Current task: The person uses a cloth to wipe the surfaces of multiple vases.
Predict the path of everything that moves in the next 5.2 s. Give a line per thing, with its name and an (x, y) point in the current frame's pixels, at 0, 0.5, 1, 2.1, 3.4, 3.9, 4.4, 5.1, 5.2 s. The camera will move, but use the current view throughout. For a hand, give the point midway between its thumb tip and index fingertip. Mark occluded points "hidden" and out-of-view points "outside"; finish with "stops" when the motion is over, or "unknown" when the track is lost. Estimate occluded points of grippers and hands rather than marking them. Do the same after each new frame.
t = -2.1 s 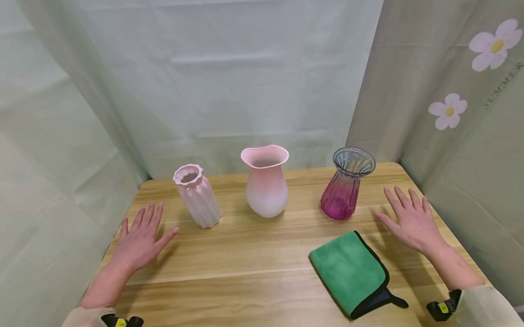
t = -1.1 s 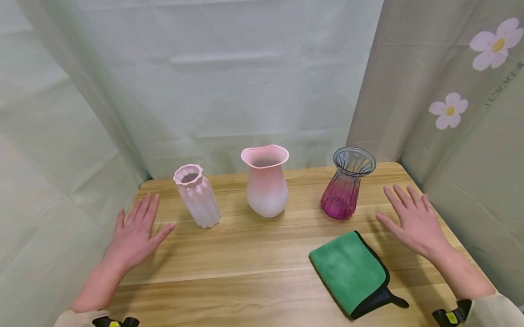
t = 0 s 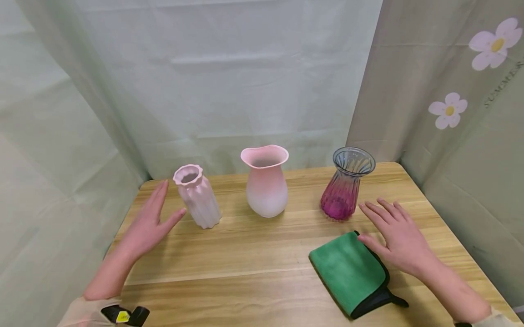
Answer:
green cloth with black trim: (350, 273) (350, 273) (350, 273) (350, 273) (345, 270) (316, 255) (264, 239) (230, 212) (228, 208)
left hand: (164, 195) (173, 184) (183, 184) stops
right hand: (351, 222) (342, 236) (345, 239) (347, 249) (339, 250) (311, 241) (263, 223) (226, 196) (223, 192)

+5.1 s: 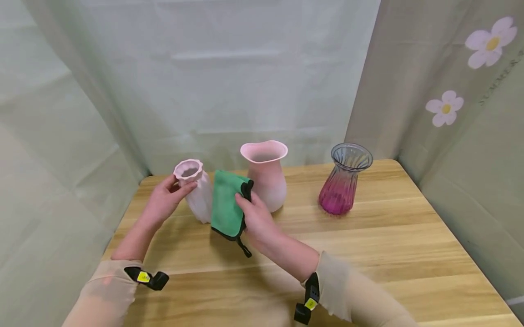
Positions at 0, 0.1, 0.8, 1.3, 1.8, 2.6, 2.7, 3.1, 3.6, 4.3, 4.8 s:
green cloth with black trim: (230, 205) (228, 202) (211, 185) (208, 192) (206, 193) (207, 198) (208, 200) (209, 206) (206, 202) (203, 191) (211, 208)
small ribbed pale pink vase: (198, 192) (198, 192) (197, 192) (194, 191) (192, 185) (195, 187) (197, 189) (198, 191) (197, 189) (192, 183) (198, 191)
right hand: (226, 190) (223, 186) (199, 190) (200, 179) (196, 177) (201, 186) (203, 188) (206, 196) (204, 191) (199, 181) (209, 197)

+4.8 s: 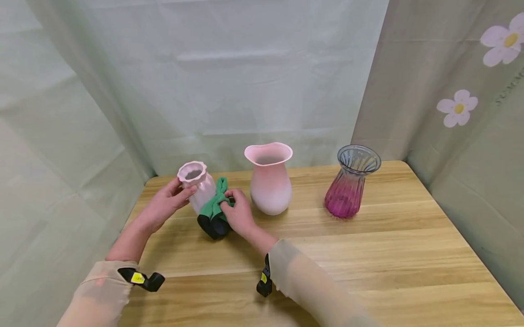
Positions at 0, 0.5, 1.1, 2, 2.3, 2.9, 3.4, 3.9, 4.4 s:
green cloth with black trim: (215, 210) (215, 209) (219, 209) (219, 208) (219, 207) (207, 190) (206, 190) (215, 209) (212, 204)
small ribbed pale pink vase: (201, 193) (202, 194) (202, 194) (202, 193) (202, 193) (194, 184) (193, 183) (202, 193) (200, 192)
right hand: (212, 199) (215, 199) (220, 200) (219, 199) (219, 197) (204, 176) (202, 177) (214, 199) (210, 192)

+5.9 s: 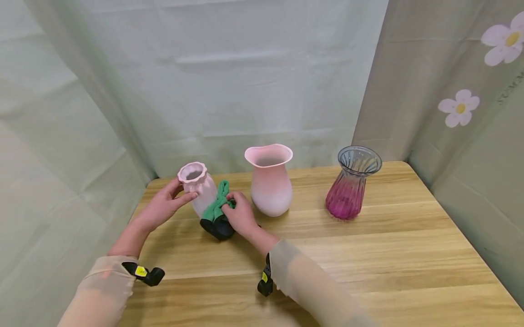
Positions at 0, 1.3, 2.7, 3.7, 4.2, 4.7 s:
green cloth with black trim: (216, 212) (211, 192) (220, 196) (215, 195) (206, 190) (206, 191)
small ribbed pale pink vase: (202, 194) (196, 188) (202, 194) (199, 193) (192, 186) (192, 185)
right hand: (215, 203) (210, 179) (218, 184) (212, 181) (201, 175) (201, 177)

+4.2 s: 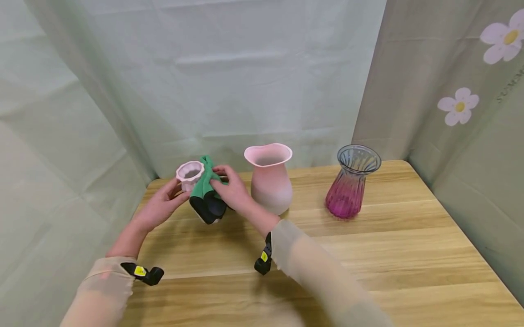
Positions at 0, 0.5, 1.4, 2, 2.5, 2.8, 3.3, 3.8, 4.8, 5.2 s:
green cloth with black trim: (206, 190) (206, 190) (215, 206) (207, 187) (207, 189) (212, 199) (215, 207) (205, 191) (219, 191) (221, 194)
small ribbed pale pink vase: (192, 185) (192, 185) (200, 193) (193, 185) (192, 185) (199, 191) (200, 193) (192, 185) (200, 193) (201, 194)
right hand: (201, 175) (201, 176) (211, 192) (205, 173) (204, 177) (209, 187) (211, 194) (202, 178) (216, 177) (218, 180)

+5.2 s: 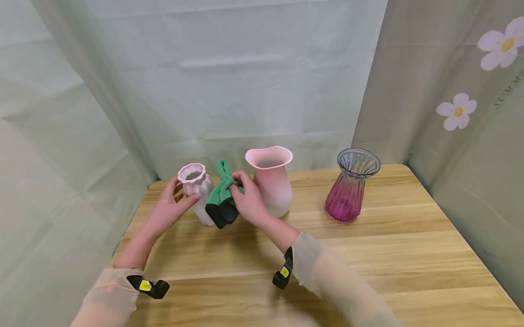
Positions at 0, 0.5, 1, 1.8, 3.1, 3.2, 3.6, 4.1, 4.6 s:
green cloth with black trim: (222, 195) (220, 197) (219, 198) (204, 192) (212, 210) (212, 210) (208, 203) (202, 191) (206, 198)
small ribbed pale pink vase: (201, 195) (201, 195) (201, 194) (191, 186) (200, 194) (200, 194) (197, 190) (189, 183) (195, 188)
right hand: (219, 182) (217, 183) (216, 184) (200, 178) (209, 201) (209, 201) (206, 192) (199, 179) (205, 189)

